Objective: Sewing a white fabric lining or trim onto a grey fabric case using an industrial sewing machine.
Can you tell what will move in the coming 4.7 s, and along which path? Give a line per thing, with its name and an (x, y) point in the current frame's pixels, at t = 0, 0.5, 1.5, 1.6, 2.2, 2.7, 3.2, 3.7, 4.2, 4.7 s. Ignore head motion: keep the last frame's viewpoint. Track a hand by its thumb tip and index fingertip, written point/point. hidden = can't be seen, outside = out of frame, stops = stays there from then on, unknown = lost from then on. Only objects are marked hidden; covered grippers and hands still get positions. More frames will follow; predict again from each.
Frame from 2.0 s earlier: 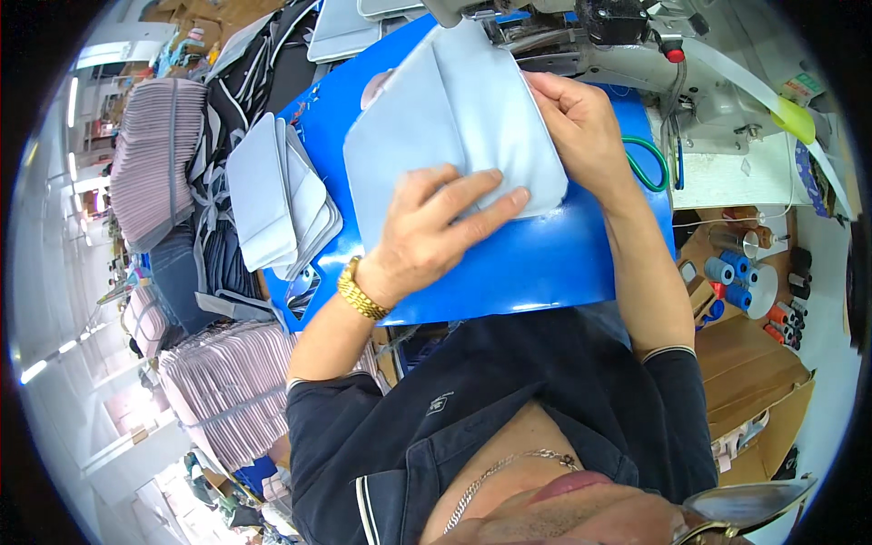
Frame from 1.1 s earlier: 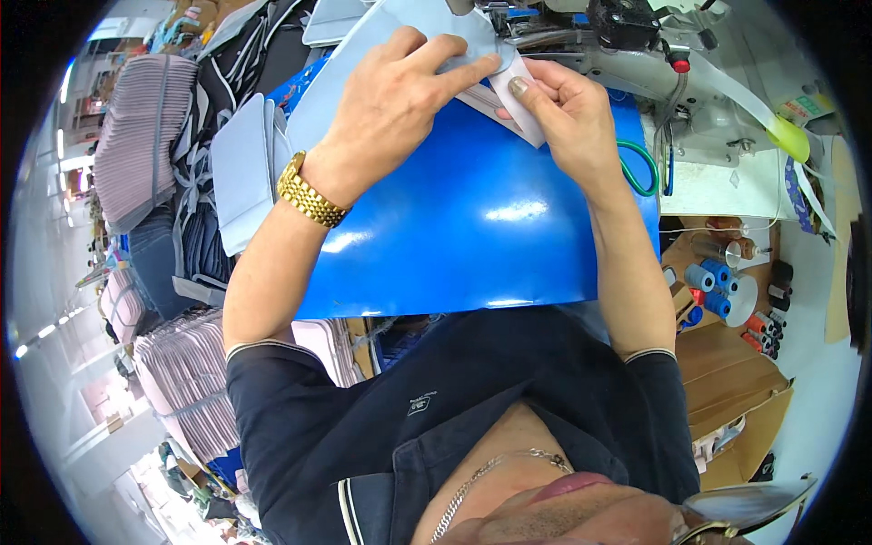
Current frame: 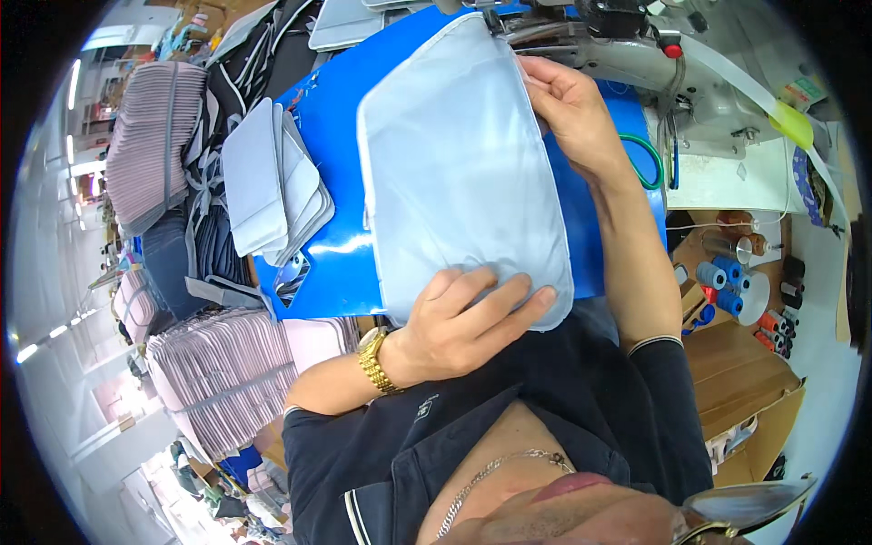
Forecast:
grey fabric case: (463, 174) (443, 119) (399, 57) (395, 59) (445, 121) (456, 137) (462, 140) (464, 91) (452, 38) (420, 135)
left hand: (505, 317)/(540, 293) (484, 228)/(530, 197) (459, 74)/(494, 50) (467, 74)/(489, 53) (500, 217)/(506, 149) (472, 225)/(497, 203) (465, 239)/(501, 216) (459, 164)/(513, 137) (442, 83)/(490, 62) (460, 75)/(492, 50)
right hand: (511, 82)/(491, 63) (510, 76)/(489, 61) (504, 81)/(495, 65) (504, 80)/(497, 67) (545, 178)/(521, 153) (512, 219)/(504, 167) (548, 222)/(522, 202) (537, 170)/(516, 165) (507, 86)/(500, 107) (507, 65)/(519, 102)

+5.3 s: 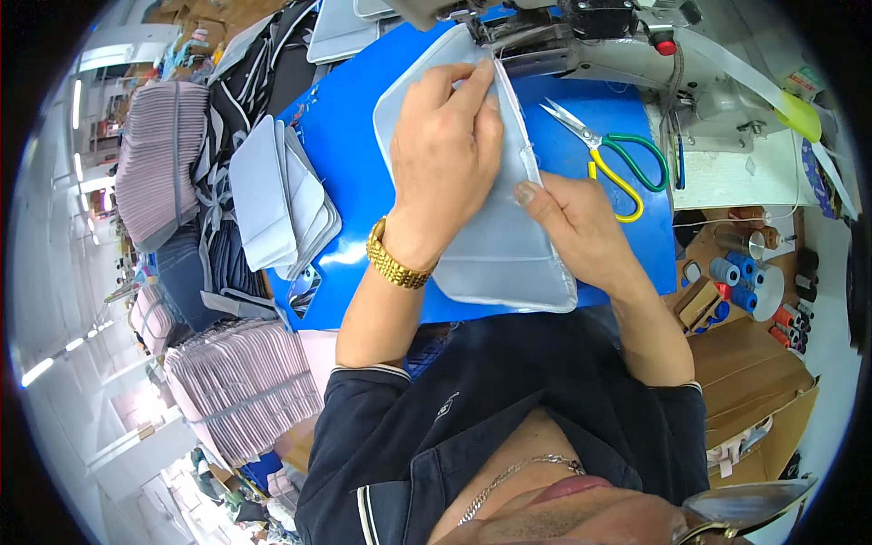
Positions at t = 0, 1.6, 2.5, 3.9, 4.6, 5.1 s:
grey fabric case: (484, 184) (438, 142) (453, 83) (423, 155) (480, 143) (381, 390)
pink fabric panel: (317, 354) (317, 354) (317, 354) (317, 354) (360, 356) (282, 345)
left hand: (491, 98)/(492, 72) (363, 171)/(377, 161) (428, 156)/(412, 133) (490, 214)/(509, 172) (326, 365)/(319, 373) (261, 360)/(255, 349)
right hand: (518, 192)/(534, 212) (519, 124)/(503, 84) unknown

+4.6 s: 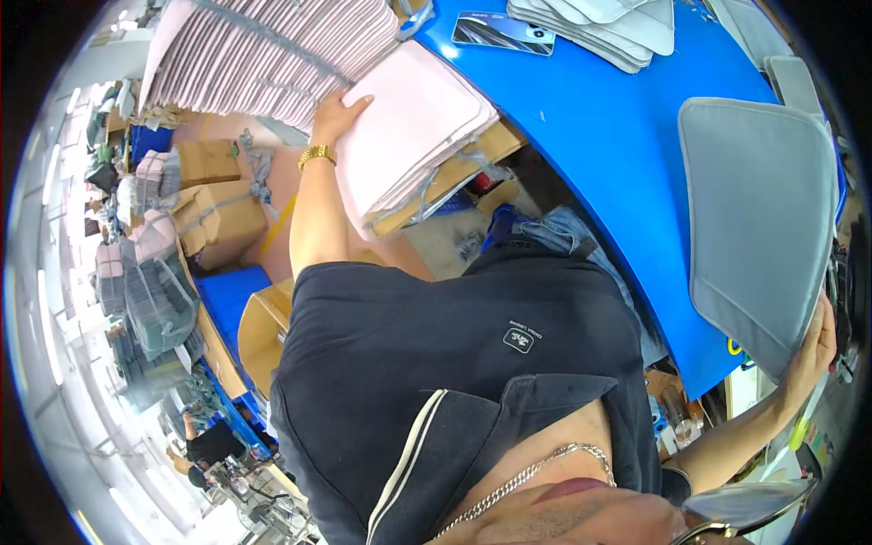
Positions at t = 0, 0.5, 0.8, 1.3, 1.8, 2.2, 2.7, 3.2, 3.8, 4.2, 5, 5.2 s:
grey fabric case: (756, 225) (638, 267) (706, 277) (737, 313) (742, 325) (758, 290) (777, 256) (766, 270) (758, 284) stops
pink fabric panel: (409, 129) (641, 84) (805, 346) (816, 371) (817, 391) (835, 340) (843, 297) (826, 268) (816, 295) (795, 324) (811, 316) (819, 312)
left hand: (373, 98)/(345, 96) (561, 26)/(560, 10) (758, 225)/(756, 203) (770, 284)/(773, 261) (780, 288)/(787, 280) (809, 253)/(809, 237) (820, 225)/(822, 222) (790, 226)/(814, 237) (787, 245)/(796, 236) (789, 231)/(795, 219) (792, 242)/(796, 233) (793, 253)/(798, 244)
right hand: (816, 309)/(813, 288) (717, 333)/(742, 330) (754, 302)/(773, 308) (765, 315)/(778, 338) (765, 327)/(776, 318) (782, 305)/(785, 286) (801, 278)/(803, 259) (773, 285)/(785, 266) (762, 310)/(783, 285) (740, 362)/(762, 335) (762, 343)/(779, 315) (779, 300)/(784, 280)

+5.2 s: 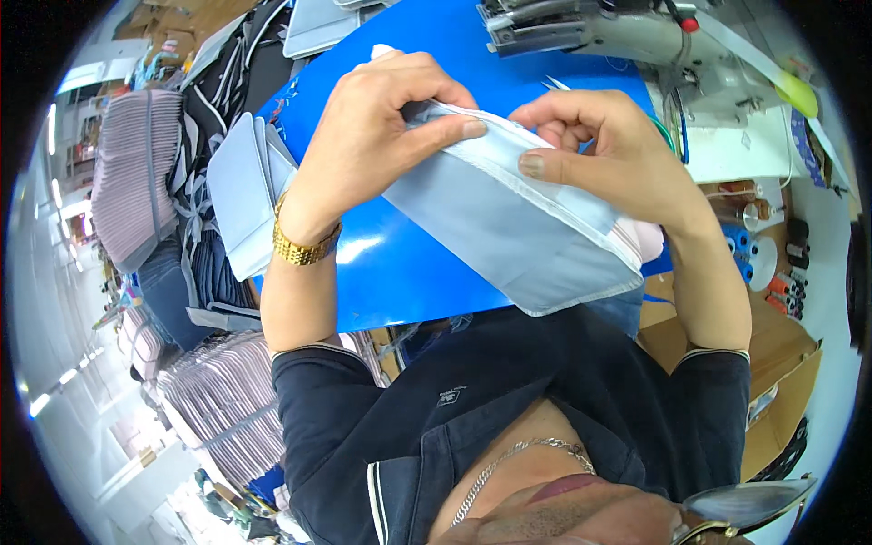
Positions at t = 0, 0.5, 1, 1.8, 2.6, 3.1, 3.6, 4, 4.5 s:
grey fabric case: (507, 215) (496, 164) (496, 137) (456, 77) (437, 42) (425, 38) (430, 41) (423, 31) (389, 78)
pink fabric panel: (518, 131) (536, 99) (573, 115) (555, 117) (518, 65) (517, 56) (518, 75) (505, 51) hidden
left hand: (470, 129)/(461, 111) (455, 60)/(463, 50) (457, 22)/outside outside (491, 107)/(489, 51) (476, 102)/(506, 45) (485, 107)/(505, 73) (504, 68)/(509, 45) (509, 46)/(500, 33)
right hand: (536, 168)/(520, 137) (523, 107)/(506, 95) (528, 73)/(515, 62) (515, 49)/(507, 42) (491, 95)/(521, 94) (479, 73)/(511, 103) (476, 99)/(472, 134) (469, 81)/(466, 117) (483, 57)/(471, 94)

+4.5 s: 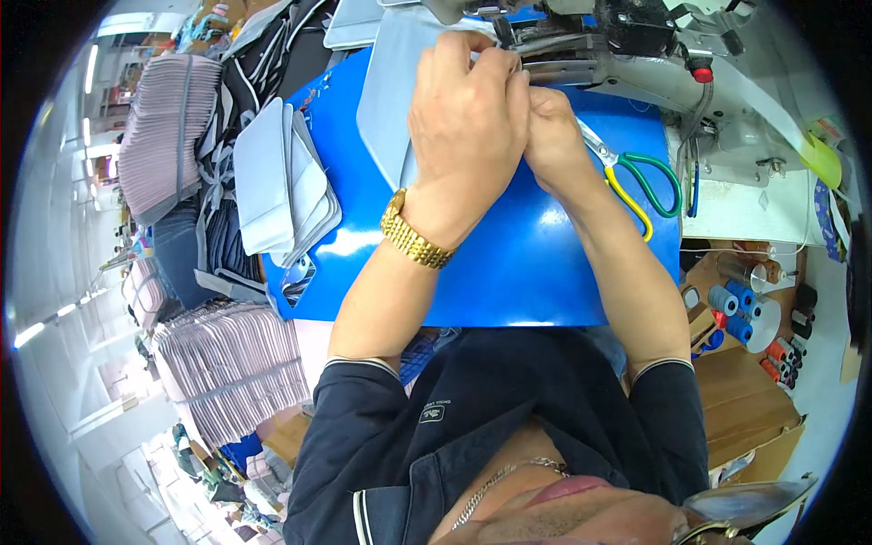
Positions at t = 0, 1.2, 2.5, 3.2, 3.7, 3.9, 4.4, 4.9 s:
grey fabric case: (402, 95) (450, 105) (441, 58) (423, 57) (401, 135) (486, 231) (481, 181) (492, 170)
pink fabric panel: hidden (538, 153) (520, 88) (517, 72) (446, 250) (550, 255) (546, 233) (569, 249)
left hand: (520, 77)/(513, 63) (532, 186)/(518, 142) (470, 123)/(489, 85) (486, 111)/(515, 75) (512, 76)/(509, 62) (520, 84)/(509, 65) (505, 344)/(535, 300) (535, 314)/(568, 279)
right hand: (496, 85)/(482, 119) (521, 168)/(526, 186) (497, 116)/(509, 143) (482, 102)/(470, 127) (500, 94)/(497, 126) (514, 92)/(522, 117) (520, 134)/(518, 88) (529, 114)/(516, 74)

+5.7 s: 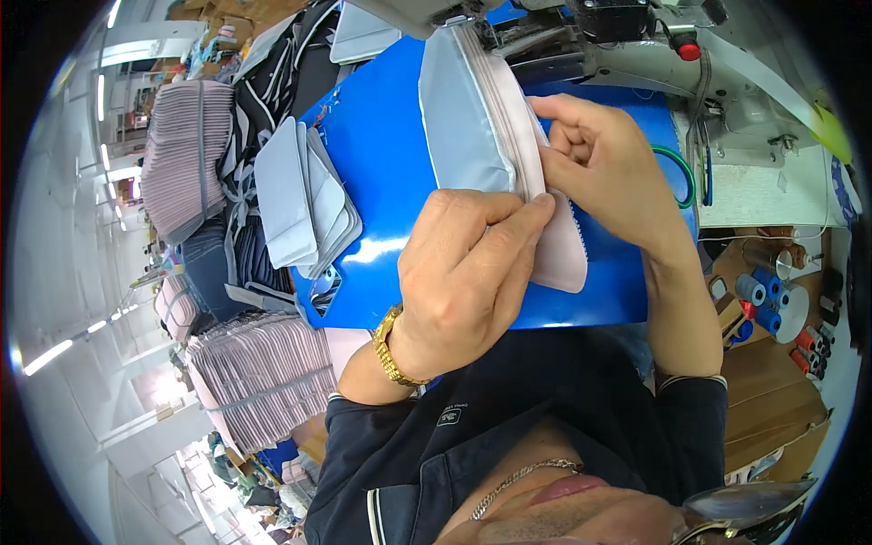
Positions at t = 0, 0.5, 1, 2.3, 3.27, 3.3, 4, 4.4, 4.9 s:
grey fabric case: (474, 129) (459, 85) (456, 94) (421, 48) (408, 74) (401, 75) (469, 191) (445, 107) (429, 82)
pink fabric panel: (559, 232) (543, 186) (520, 117) (509, 78) (503, 69) (502, 68) (535, 220) (536, 163) (518, 122)
left hand: (525, 228)/(545, 199) (508, 157)/(526, 132) (501, 164)/(485, 124) (493, 84)/(503, 64) (485, 105)/(500, 74) (486, 103)/(500, 71) (499, 90)/(496, 65) (530, 178)/(522, 131) (504, 127)/(500, 101)
right hand: (531, 147)/(521, 109) (517, 102)/(498, 87) (537, 177)/(529, 137) (485, 117)/(501, 135) (472, 104)/(454, 130) (473, 103)/(456, 130) (513, 127)/(532, 146) (527, 184)/(542, 200) (506, 126)/(510, 153)

